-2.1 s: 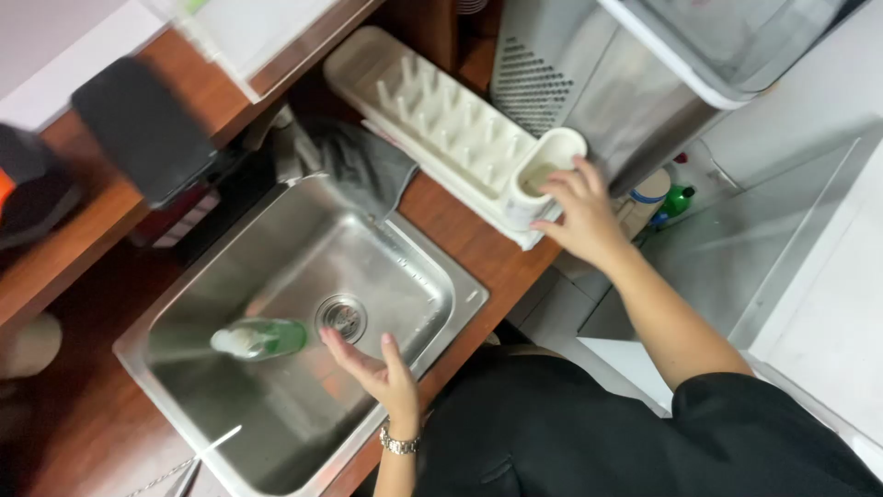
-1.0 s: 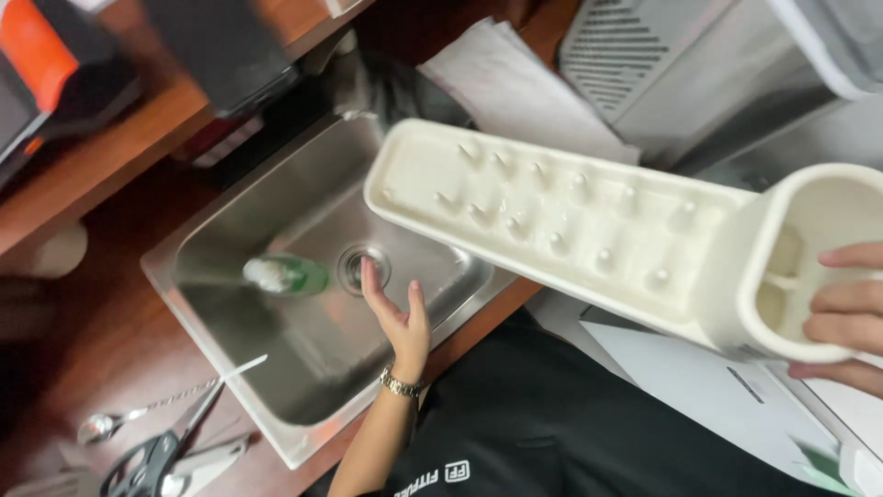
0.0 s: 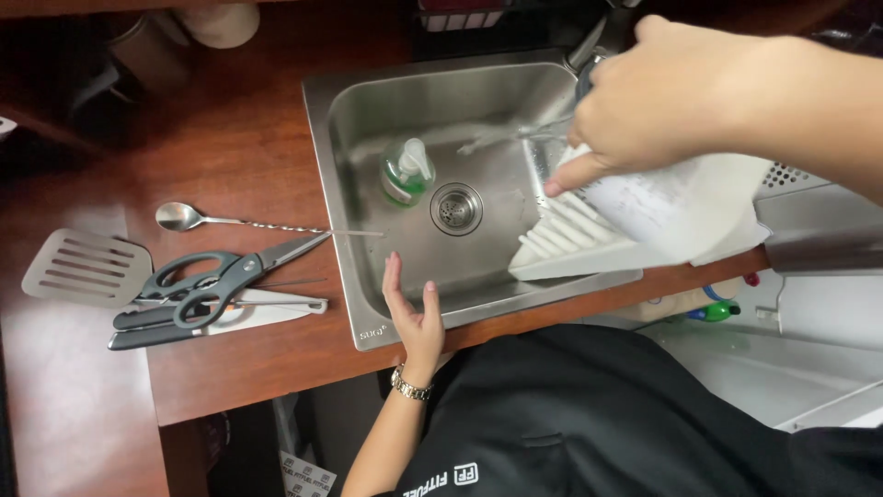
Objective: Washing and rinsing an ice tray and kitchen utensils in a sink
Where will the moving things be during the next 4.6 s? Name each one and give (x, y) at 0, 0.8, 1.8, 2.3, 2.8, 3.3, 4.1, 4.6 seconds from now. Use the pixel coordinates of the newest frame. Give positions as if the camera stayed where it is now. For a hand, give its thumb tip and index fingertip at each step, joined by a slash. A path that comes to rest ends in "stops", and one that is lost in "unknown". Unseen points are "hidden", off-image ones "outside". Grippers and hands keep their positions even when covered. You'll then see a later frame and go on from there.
white plastic peg rack with utensil cup: (635, 214) (578, 184) (476, 201) (483, 191) (477, 190) (466, 188) (475, 180) (478, 179)
dark gray dishcloth: (611, 98) (611, 98) (611, 98) (608, 96) (485, 178) (491, 167) (465, 166) (445, 197)
metal faucet with lever handle: (593, 48) hidden (612, 35) stops
left hand: (426, 284)/(396, 259) (487, 284)/(488, 267) (369, 254)/(367, 244) (398, 258)/(350, 251) (427, 260)/(352, 246) (406, 252)/(337, 232) (424, 257)/(352, 229) (421, 246)/(356, 223)
right hand: (550, 194)/(621, 155) (456, 160)/(540, 137) outside (595, 99)/(599, 87) (450, 234)/(447, 233) (484, 164)/(480, 161) (426, 207)/(422, 205) (432, 178)/(445, 188)

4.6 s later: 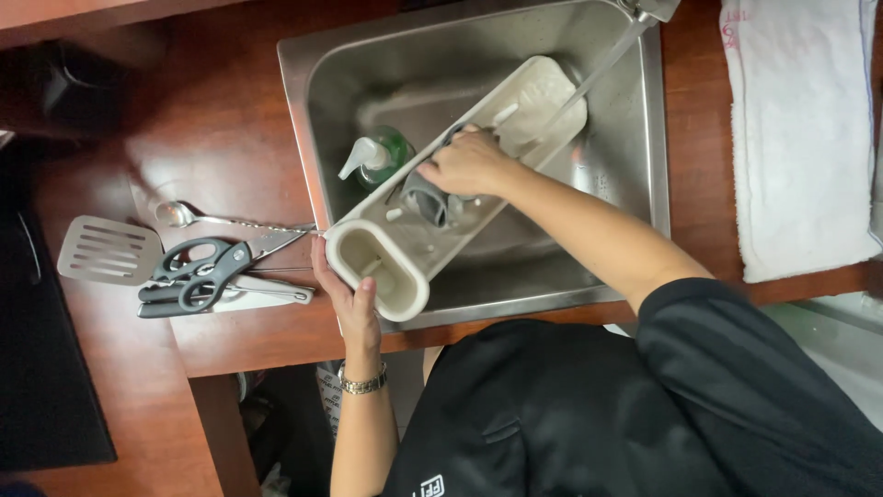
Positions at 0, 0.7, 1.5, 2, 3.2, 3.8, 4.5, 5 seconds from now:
white plastic peg rack with utensil cup: (455, 191) (459, 188) (453, 183) (464, 179) (447, 189) (448, 190) (442, 192) (436, 200)
dark gray dishcloth: (435, 191) (425, 189) (435, 150) (440, 159) (525, 99) (462, 174) (473, 152) (473, 170)
right hand: (419, 171)/(441, 174) (421, 149)/(448, 163) (441, 141)/(461, 156) (384, 220)/(377, 220) (535, 102)/(539, 96) (407, 215)/(406, 209) (419, 187)/(428, 188) (427, 223)/(428, 221)

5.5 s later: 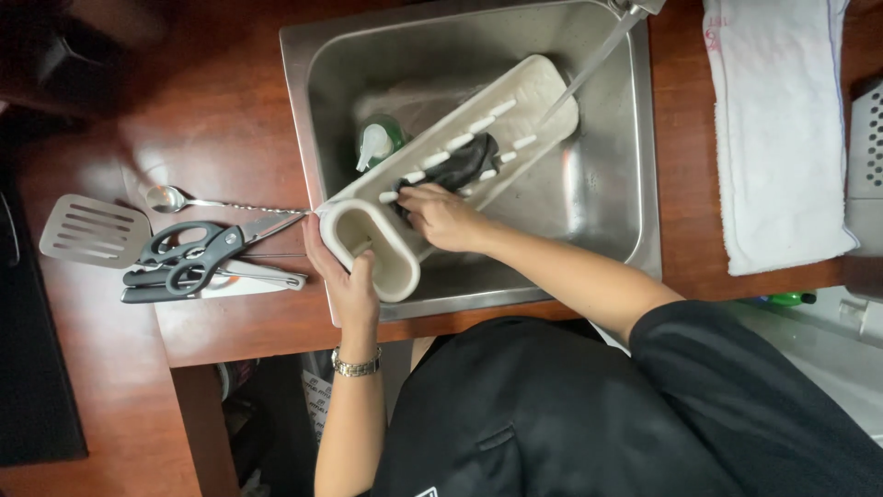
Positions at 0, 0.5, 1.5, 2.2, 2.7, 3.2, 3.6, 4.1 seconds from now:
dark gray dishcloth: (455, 166) (454, 176) (550, 97) (491, 195) (475, 206) (518, 167) (561, 104) (550, 75)
right hand: (409, 213)/(397, 205) (387, 236)/(386, 242) (529, 123)/(534, 95) (425, 269)/(429, 260) (431, 280)/(428, 253) (516, 221)/(493, 188) (566, 144)/(553, 137) (540, 115)/(548, 112)

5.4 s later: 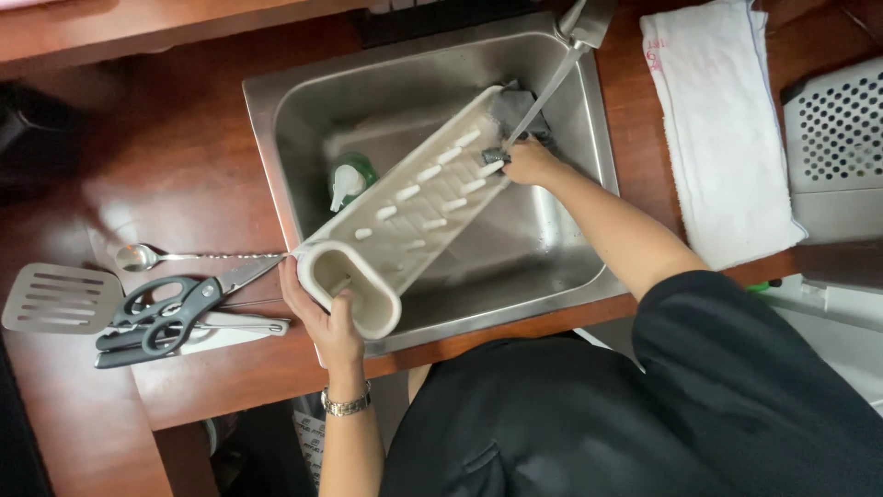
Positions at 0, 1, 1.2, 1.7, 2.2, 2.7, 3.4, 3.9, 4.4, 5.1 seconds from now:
white plastic peg rack with utensil cup: (414, 207) (414, 206) (413, 205) (411, 210) (408, 211) (409, 216) (409, 228) stops
dark gray dishcloth: (516, 117) (503, 114) (503, 118) (512, 118) (494, 133) (502, 122) (469, 161) (466, 162) (467, 161) (462, 171)
right hand: (497, 164)/(504, 148) (494, 142)/(480, 140) (503, 148)/(480, 148) (507, 157)/(493, 146) (467, 170)/(467, 158) (466, 155)/(476, 153) (464, 169)/(466, 149) (425, 202)/(433, 176) (443, 201)/(440, 189) (428, 212)/(418, 206)

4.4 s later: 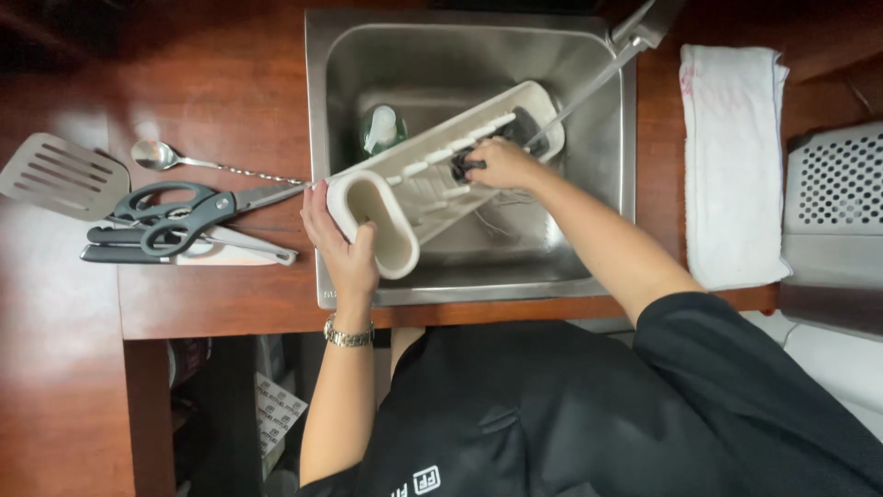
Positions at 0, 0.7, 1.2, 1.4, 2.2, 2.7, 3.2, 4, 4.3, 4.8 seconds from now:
white plastic peg rack with utensil cup: (441, 175) (443, 173) (445, 172) (449, 172) (457, 168) (462, 172) (467, 170) stops
dark gray dishcloth: (497, 141) (492, 147) (479, 152) (482, 153) (473, 158) (468, 166) (468, 172) (491, 156) (473, 168) (473, 163)
right hand: (467, 174)/(464, 164) (452, 180)/(442, 173) (427, 182)/(432, 181) (432, 204)/(430, 198) (415, 214)/(409, 213) (400, 202)/(404, 188) (396, 210)/(382, 196) (438, 175)/(425, 161) (407, 183)/(410, 183) (401, 183)/(390, 173)

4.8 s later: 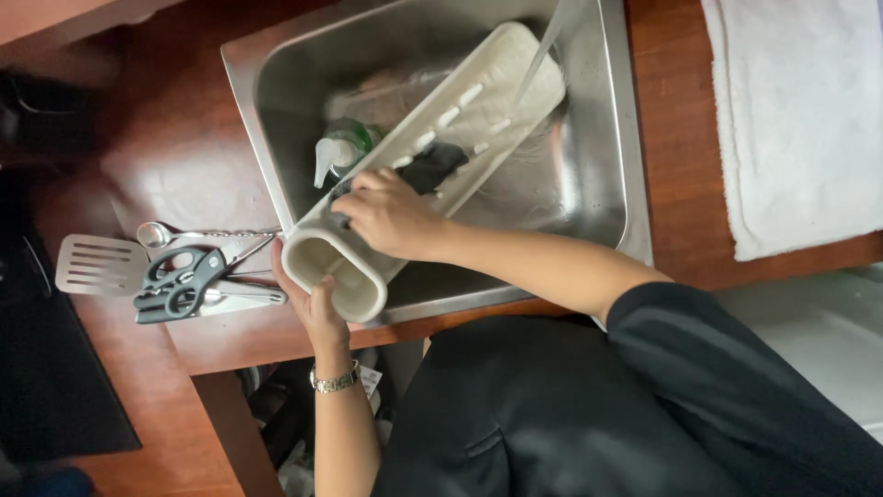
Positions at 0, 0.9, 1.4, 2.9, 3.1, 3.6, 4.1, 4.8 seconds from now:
white plastic peg rack with utensil cup: (425, 170) (421, 173) (419, 178) (395, 210) (393, 197) (402, 193) (412, 201) (404, 196)
dark gray dishcloth: (428, 168) (427, 174) (418, 187) (413, 189) (416, 185) (394, 206) (413, 195) (429, 203)
right hand: (352, 214)/(336, 208) (364, 232)/(334, 227) (358, 232)/(333, 215) (345, 241)/(348, 231) (352, 234)/(343, 221) (369, 273)/(382, 278) (389, 270)/(392, 267) (441, 251)/(424, 250)

